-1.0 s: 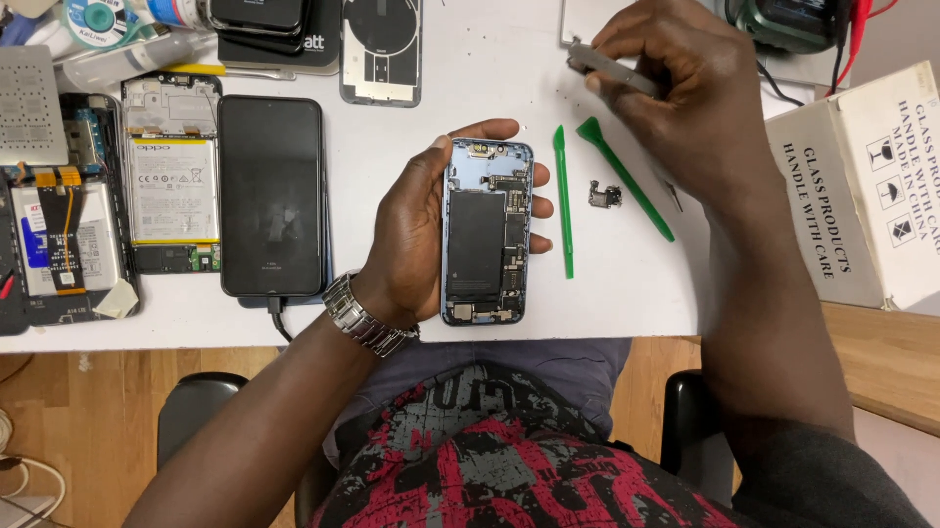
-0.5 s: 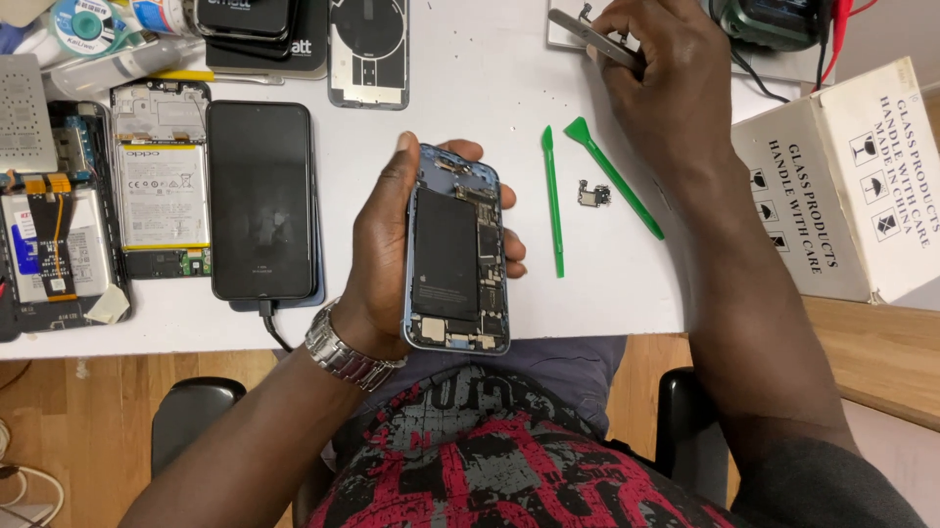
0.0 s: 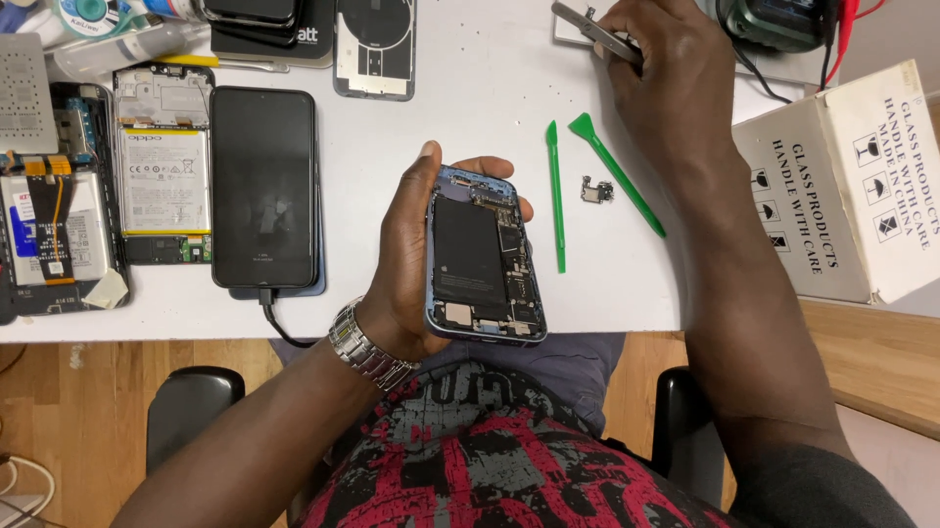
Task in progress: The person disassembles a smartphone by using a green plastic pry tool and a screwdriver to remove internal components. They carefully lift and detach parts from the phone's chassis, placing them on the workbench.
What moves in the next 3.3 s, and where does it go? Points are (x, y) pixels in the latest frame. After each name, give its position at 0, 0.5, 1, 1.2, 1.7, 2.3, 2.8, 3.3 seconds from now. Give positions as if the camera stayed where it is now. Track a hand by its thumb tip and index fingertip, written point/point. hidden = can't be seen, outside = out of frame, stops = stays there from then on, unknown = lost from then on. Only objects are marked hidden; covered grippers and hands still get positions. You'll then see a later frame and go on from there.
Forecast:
metal tweezers: (598, 32) (650, 22) (605, 29) (626, 19) (656, 18) (639, 26) (624, 24) (651, 70)
left hand: (431, 146)/(512, 175) (433, 145)/(509, 180) (439, 149)/(513, 179) (434, 147)/(512, 179) (442, 150)/(519, 176) (443, 150)/(521, 174) (446, 147)/(530, 168) (448, 149)/(533, 153)
right hand: (626, 53)/(609, 32) (628, 20)/(640, 25) (599, 48)/(610, 33) (605, 44)/(618, 23) (615, 38)/(628, 17) (608, 39)/(618, 12) (605, 44)/(615, 19) (622, 88)/(620, 87)

